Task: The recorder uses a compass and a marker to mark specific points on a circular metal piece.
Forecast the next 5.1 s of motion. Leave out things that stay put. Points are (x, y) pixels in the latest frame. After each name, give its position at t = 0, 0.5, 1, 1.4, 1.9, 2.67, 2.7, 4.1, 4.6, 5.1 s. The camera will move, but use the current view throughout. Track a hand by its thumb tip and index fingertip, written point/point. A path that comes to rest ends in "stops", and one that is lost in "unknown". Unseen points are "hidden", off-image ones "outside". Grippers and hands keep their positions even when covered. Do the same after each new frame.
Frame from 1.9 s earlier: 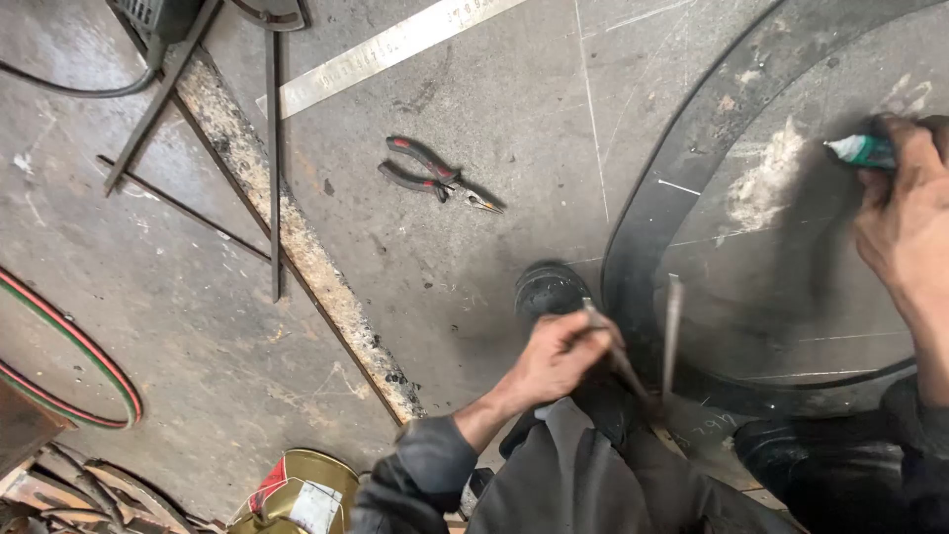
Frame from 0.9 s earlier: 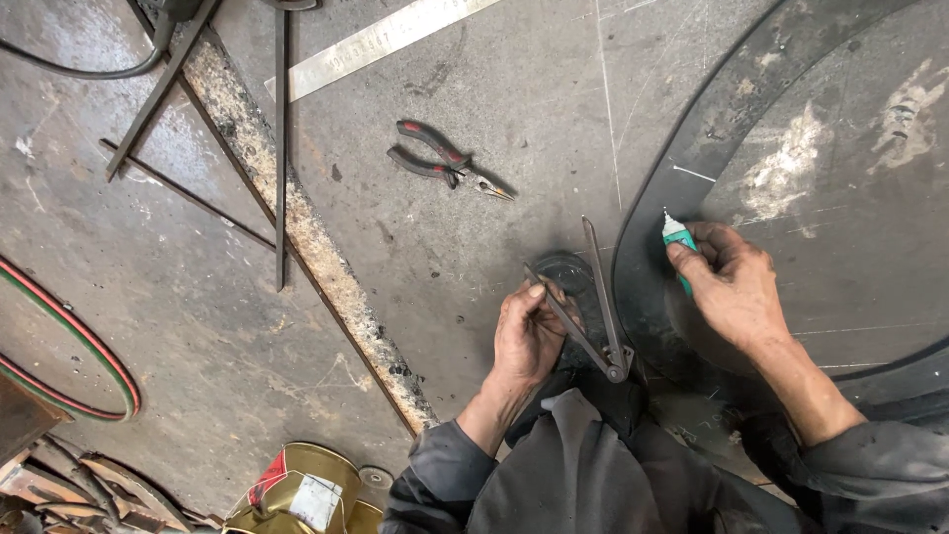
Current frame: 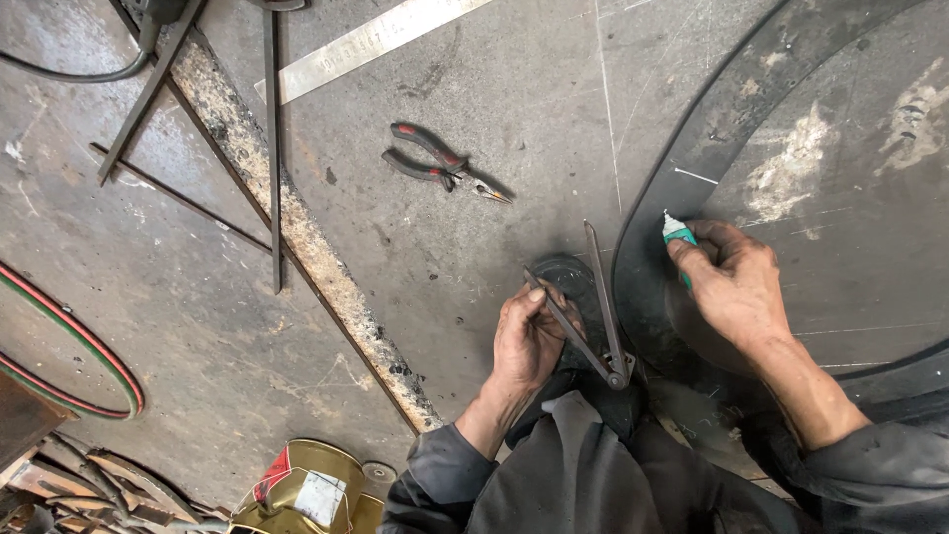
small metal divider compass: (602, 347) (602, 348) (591, 342) (582, 331) (569, 316) (577, 311) (577, 311) (887, 109) (886, 101) (887, 98)
green marker with white tip: (679, 239) (683, 239) (747, 139) (894, 64) outside outside outside (931, 141) stops
large dark flat ring with white marks: (655, 205) (655, 205) (655, 205) (692, 153) (687, 27) (713, 38) (711, 39) (687, 56) stops
left hand: (535, 291)/(557, 302) (536, 291)/(558, 301) (528, 287)/(550, 296) (525, 280)/(547, 291) (520, 271)/(541, 282) (524, 258)/(546, 273) (525, 258)/(546, 273) (850, 17)/(855, 48) (853, 10)/(855, 49) (858, 6)/(858, 45)
right hand: (677, 246)/(685, 234) (681, 244)/(683, 235) (739, 151)/(717, 81) (807, 87)/outside outside outside outside outside outside outside

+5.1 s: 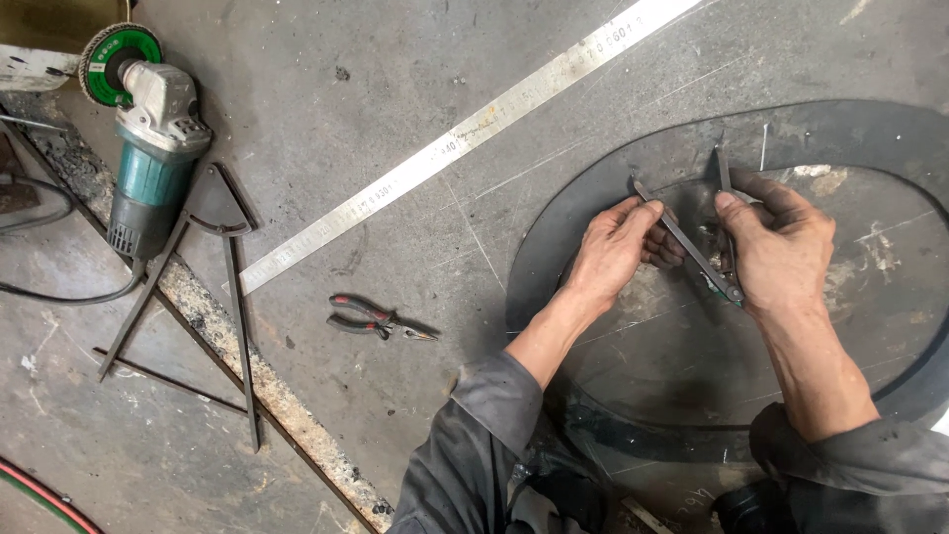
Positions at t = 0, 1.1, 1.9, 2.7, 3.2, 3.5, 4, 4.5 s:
small metal divider compass: (701, 260) (717, 252) (609, 456) (610, 462) (608, 463) (609, 464) (642, 421) (652, 293)
green marker with white tip: (730, 289) (730, 289) (737, 265) (667, 185) (661, 185) (659, 186) (687, 313) (664, 322)
left hand: (656, 202)/(669, 223) (660, 204)/(679, 221) (581, 393)/(592, 408) (585, 400)/(592, 417) (582, 399)/(592, 417) (585, 399)/(594, 416) (591, 374)/(612, 382) (600, 260)/(622, 265)
right hand: (723, 198)/(735, 178) (731, 189)/(740, 178) (727, 269)/(762, 254) (663, 190)/(679, 173) (660, 188)/(677, 176) (660, 191)/(673, 172) (719, 301)/(728, 293) (665, 248)/(672, 224)

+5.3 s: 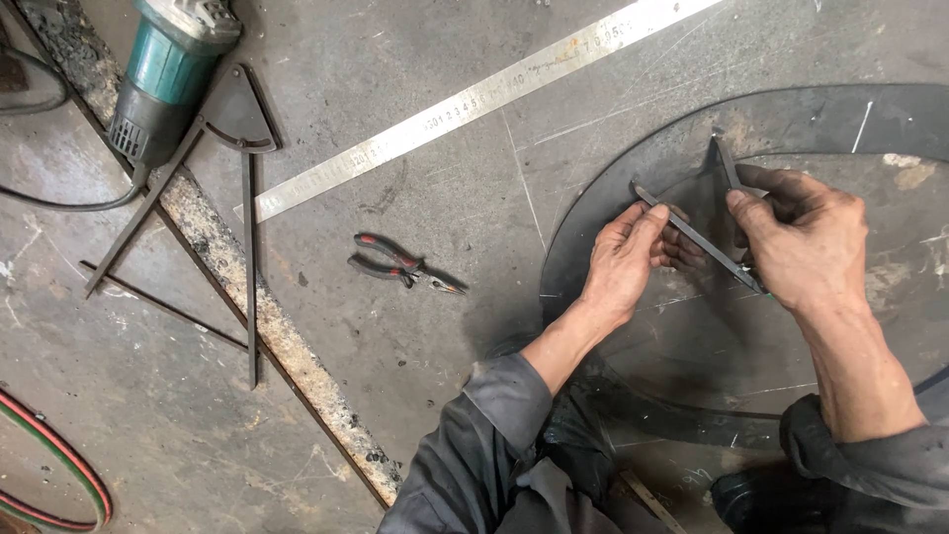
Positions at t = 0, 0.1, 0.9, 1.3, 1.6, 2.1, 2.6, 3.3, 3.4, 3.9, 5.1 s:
small metal divider compass: (715, 249) (714, 249) (715, 242) (716, 275) (657, 423) (649, 449) (648, 448) (649, 445) (650, 446) (650, 434) hidden
green marker with white tip: (753, 277) (753, 277) (753, 277) (753, 277) (756, 278) (672, 204) (666, 204) (660, 201) (655, 200) (646, 201) (785, 342)
large dark flat ring with white marks: (596, 208) (596, 208) (596, 208) (596, 208) (596, 208) (596, 208) (596, 208) (596, 208) (596, 208) (596, 208) (678, 84)
left hand: (659, 208)/(680, 222) (659, 208)/(680, 222) (651, 203)/(672, 217) (642, 241)/(651, 242) (623, 358)/(637, 374) (634, 383)/(643, 399) (633, 382)/(642, 399) (632, 381)/(644, 394) (633, 381)/(645, 394) (634, 373)/(643, 388) unknown
right hand: (737, 198)/(750, 178) (738, 197)/(750, 178) (731, 192)/(746, 172) (793, 204)/(793, 200) (743, 286)/(776, 265) (674, 214)/(682, 185) (667, 217)/(673, 189) (670, 214)/(671, 184) (669, 213)/(667, 186) (669, 213)/(662, 188) (835, 141)/(920, 59)

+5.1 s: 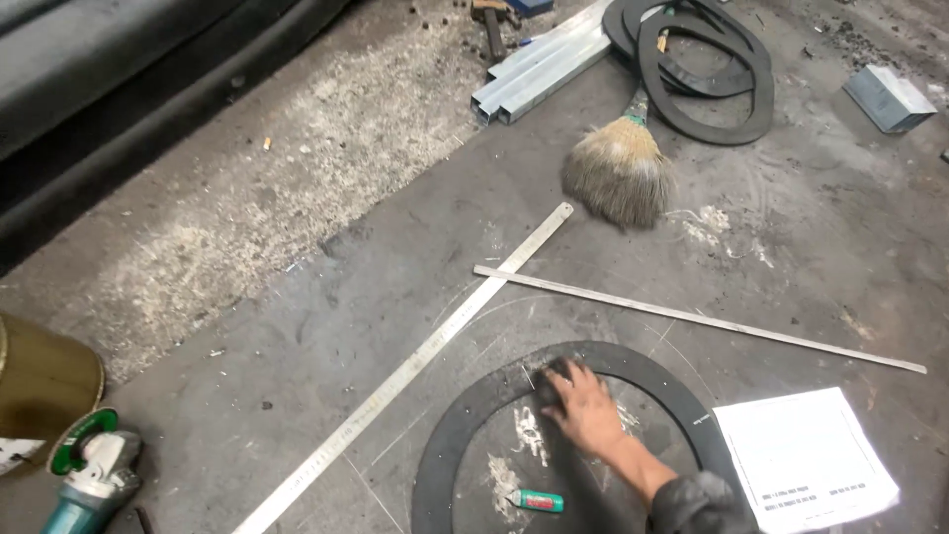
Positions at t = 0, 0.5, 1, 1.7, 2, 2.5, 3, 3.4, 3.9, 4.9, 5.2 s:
small metal divider compass: hidden hidden hidden outside outside outside (583, 494) (583, 488) (586, 487) stops
large dark flat ring with white marks: (463, 415) (469, 427) (438, 405) (464, 445) (469, 472) (481, 512) stops
right hand: (547, 415)/(547, 373) (560, 399)/(560, 355) (622, 419)/(647, 400) (693, 486)/(710, 449) (704, 485)/(717, 454) (590, 488)/(589, 495) (581, 454)/(582, 453) (583, 448)/(583, 449) (583, 445)/(585, 446) (586, 440)/(586, 443) (587, 436)/(588, 441)

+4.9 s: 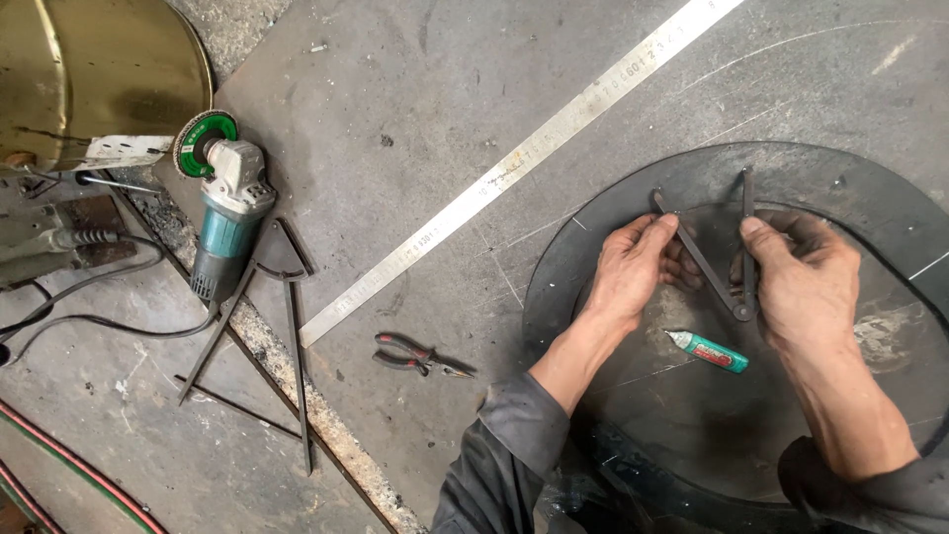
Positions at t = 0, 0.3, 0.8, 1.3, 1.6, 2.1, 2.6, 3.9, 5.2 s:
small metal divider compass: (719, 279) (725, 274) (694, 373) (600, 507) (595, 506) (592, 510) (595, 505) (586, 431) (582, 430)
green marker with white tip: (709, 352) (709, 352) (709, 352) (663, 235) (640, 232) (640, 232) (639, 231) (651, 237) (654, 231)
left hand: (670, 217)/(687, 235) (671, 217)/(691, 238) (631, 306)/(639, 297) (581, 436)/(594, 452) (578, 437)/(591, 454) (575, 436)/(589, 455) (573, 431)/(588, 446) (543, 371)/(561, 376) (540, 371)/(557, 377)
right hand: (751, 221)/(747, 221) (755, 214)/(751, 217) (731, 315)/(746, 292) (678, 231)/(699, 213) (657, 221)/(679, 208) (652, 223)/(678, 207) (653, 230)/(678, 210) (661, 234)/(677, 221) (665, 233)/(687, 225)

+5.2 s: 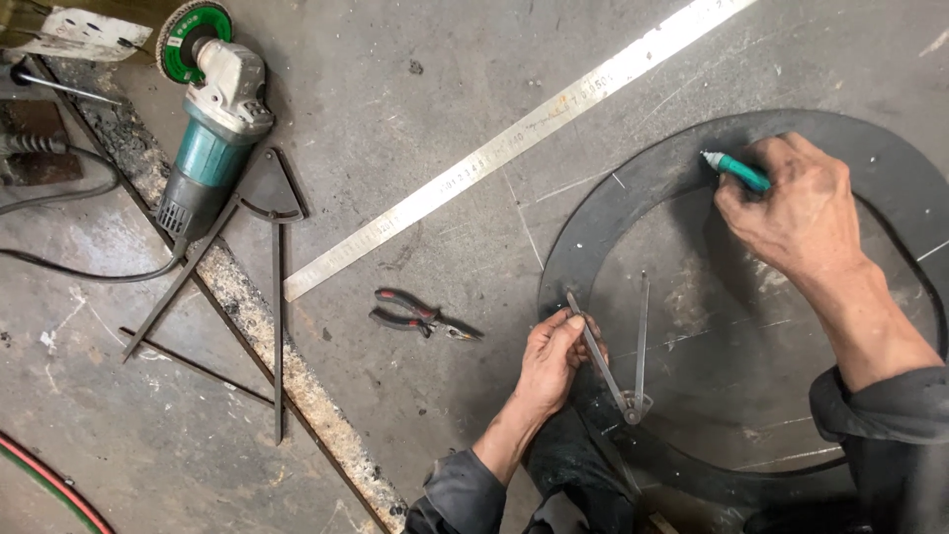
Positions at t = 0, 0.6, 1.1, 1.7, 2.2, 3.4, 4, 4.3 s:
small metal divider compass: (618, 380) (673, 303) (705, 254) (707, 252) (705, 249) (732, 245) stops
green marker with white tip: (737, 171) (741, 223) hidden hidden hidden (745, 235) stops
left hand: (577, 318)/(592, 327) (615, 260)/(631, 266) (650, 204)/(672, 218) (652, 204)/(673, 216) (651, 198)/(674, 215) (661, 207)/(686, 221) (667, 206)/(693, 218) (665, 204)/(693, 216)
right hand: (738, 178)/(758, 173) (740, 216)/(773, 186) (727, 202)/(737, 188) (727, 202)/(740, 191) (728, 198)/(740, 187) (745, 190)/(754, 178) (750, 191)/(758, 181) (749, 189)/(760, 187)

